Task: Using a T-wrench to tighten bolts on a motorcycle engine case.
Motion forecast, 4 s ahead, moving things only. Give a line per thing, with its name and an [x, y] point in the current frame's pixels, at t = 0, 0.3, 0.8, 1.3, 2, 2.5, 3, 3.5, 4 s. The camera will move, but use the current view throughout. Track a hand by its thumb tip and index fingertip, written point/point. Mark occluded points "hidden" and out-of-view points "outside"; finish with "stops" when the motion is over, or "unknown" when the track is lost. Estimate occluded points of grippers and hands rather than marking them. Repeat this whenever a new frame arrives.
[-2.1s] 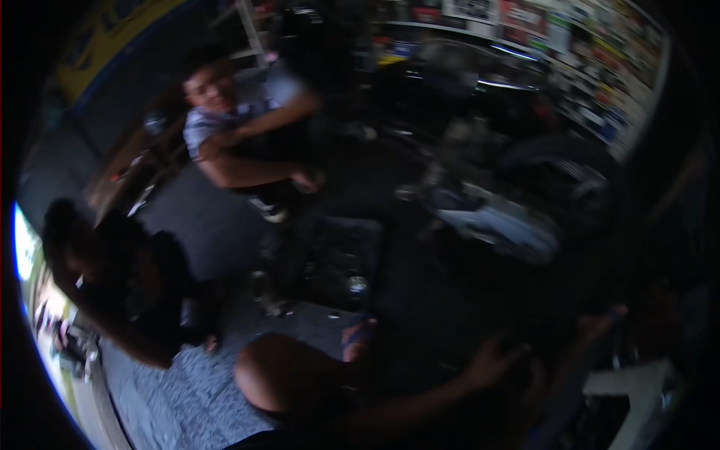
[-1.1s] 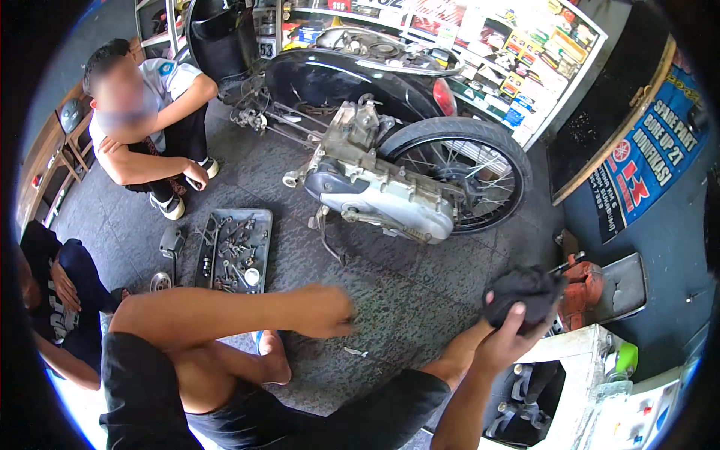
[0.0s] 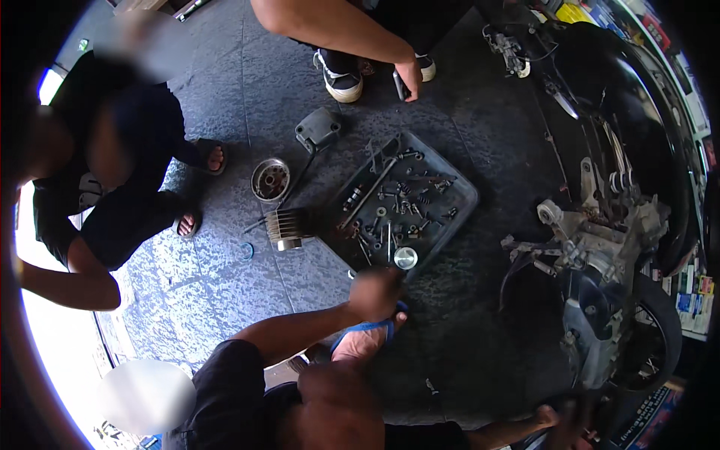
handful of bolts: hidden hidden hidden hidden hidden hidden hidden [368, 241] [373, 266]
left hand: [403, 286]/[400, 275] [404, 271]/[401, 240] [407, 243]/[399, 238] [423, 234]/[414, 227] [370, 276]/[367, 270] [360, 236]/[365, 226] [364, 234]/[371, 226] [376, 241]/[378, 242] [373, 262]/[378, 261]
right hand: [569, 401]/[579, 390] [454, 403]/[461, 392] [460, 404]/[468, 393] [453, 401]/[459, 390] [456, 393]/[461, 383] [455, 395]/[459, 389] [451, 392]/[454, 386] [450, 380]/[452, 374] [425, 328]/[426, 319]

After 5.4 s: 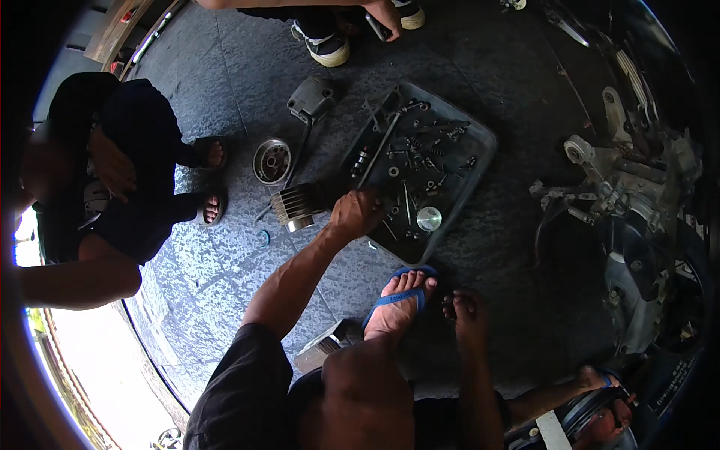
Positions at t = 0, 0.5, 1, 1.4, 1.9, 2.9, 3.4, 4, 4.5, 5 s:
handful of bolts: [453, 306] [458, 313] [455, 315] [451, 286] [464, 318] [460, 319] [461, 308] [461, 328] [463, 325] [465, 332]
left hand: [379, 204]/[378, 197] [401, 204]/[400, 190] [408, 205]/[403, 186] [453, 291]/[447, 274] [439, 185]/[433, 173] [384, 144]/[381, 142] [441, 243]/[439, 234] [428, 138]/[423, 123] [437, 178]/[441, 161] [441, 127]/[435, 97]
right hand: [458, 294]/[457, 288] [463, 301]/[461, 295] [459, 304]/[457, 299] [476, 273]/[459, 273] [480, 295]/[469, 309] [474, 297]/[466, 312] [483, 286]/[470, 300] [477, 307]/[467, 321] stops

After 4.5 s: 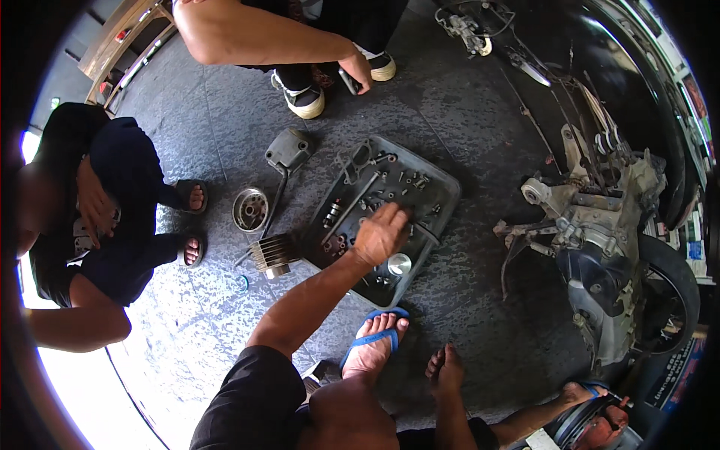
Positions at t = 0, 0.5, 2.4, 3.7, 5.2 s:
handful of bolts: [438, 360] [440, 366] [440, 375] [416, 353] [400, 355]
left hand: [405, 227]/[408, 211] [408, 178]/[403, 150] [374, 285]/[374, 274] [419, 328]/[414, 324] [421, 336]/[410, 349]
right hand: [451, 341]/[442, 354] [454, 344]/[445, 357] [451, 350]/[442, 358] [426, 350]/[421, 341] [608, 343]/[614, 335]

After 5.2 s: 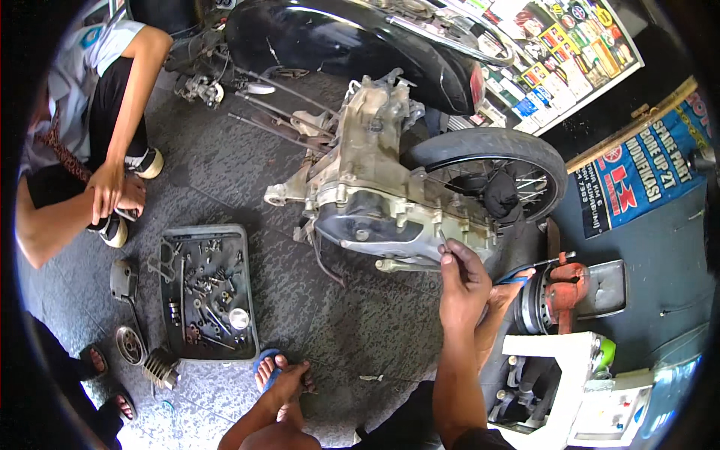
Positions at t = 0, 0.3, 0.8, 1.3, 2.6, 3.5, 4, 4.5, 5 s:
handful of bolts: [306, 382] [307, 381] [308, 383] [303, 381] [325, 360] [322, 363] [339, 391] hidden hidden
steel case bolt: [443, 244] [412, 227] [407, 225] [400, 219] [400, 219] [400, 219] hidden hidden hidden
long steel T-wrench: hidden hidden hidden hidden hidden hidden [433, 426] [441, 435] [552, 448]
left hand: [308, 358]/[310, 373] [308, 361]/[310, 373] [306, 369]/[296, 356] [304, 356]/[311, 362] [327, 345]/[333, 344] [326, 345]/[331, 347] [354, 368]/[343, 381] [376, 402]/[351, 398] [394, 407]/[372, 409]
right hand: [446, 255]/[448, 245] [418, 240]/[417, 227] [414, 240]/[417, 228] [401, 243]/[415, 239] [493, 256]/[491, 254] [499, 255]/[496, 256] [448, 434]/[447, 434] [437, 425]/[433, 426] [560, 432]/[560, 429]

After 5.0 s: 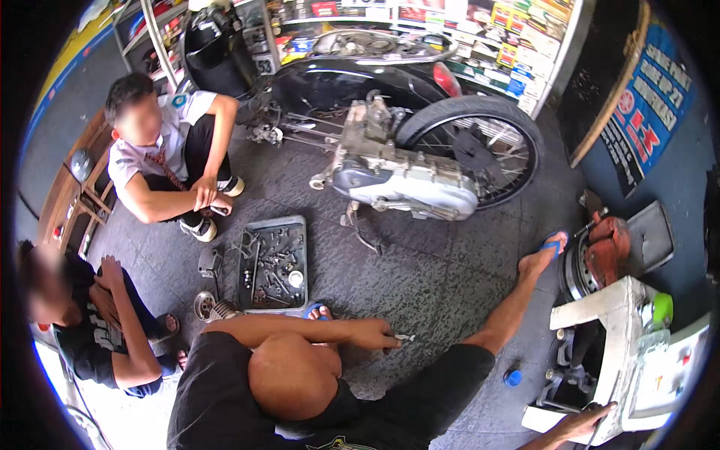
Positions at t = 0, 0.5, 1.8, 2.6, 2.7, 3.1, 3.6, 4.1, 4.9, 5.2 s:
long steel T-wrench: [596, 427] [398, 270] [379, 246] hidden hidden hidden [392, 242] [387, 241] stops
left hand: [401, 340]/[386, 348] [389, 215]/[403, 236] [389, 265]/[390, 278] [406, 261]/[407, 263] [407, 261]/[407, 263] [408, 263]/[408, 264] [396, 268]/[404, 268] [396, 270]/[391, 282] [340, 194]/[355, 204] [350, 184]/[357, 192]
right hand: [604, 403]/[607, 403] [405, 320]/[408, 303] [377, 327]/[398, 313] [378, 309]/[391, 302] [377, 309]/[390, 302] [379, 308]/[387, 304] [401, 307]/[393, 307] [383, 304]/[381, 311] [363, 293]/[380, 289] [357, 292]/[379, 288]

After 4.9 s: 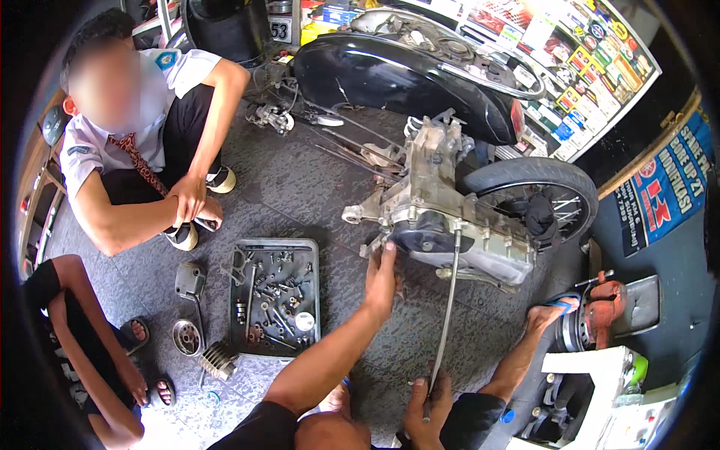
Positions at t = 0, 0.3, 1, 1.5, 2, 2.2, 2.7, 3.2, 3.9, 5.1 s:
left hand: [390, 243]/[399, 251] [403, 232]/[401, 235] stops
right hand: [420, 379]/[432, 368] [417, 382]/[435, 370] [448, 378]/[419, 383] [439, 403]/[432, 400] [438, 399]/[429, 404] [445, 393]/[428, 399] [440, 406]/[446, 397] [452, 403]/[441, 401] [444, 404]/[432, 402] [446, 398]/[425, 401]

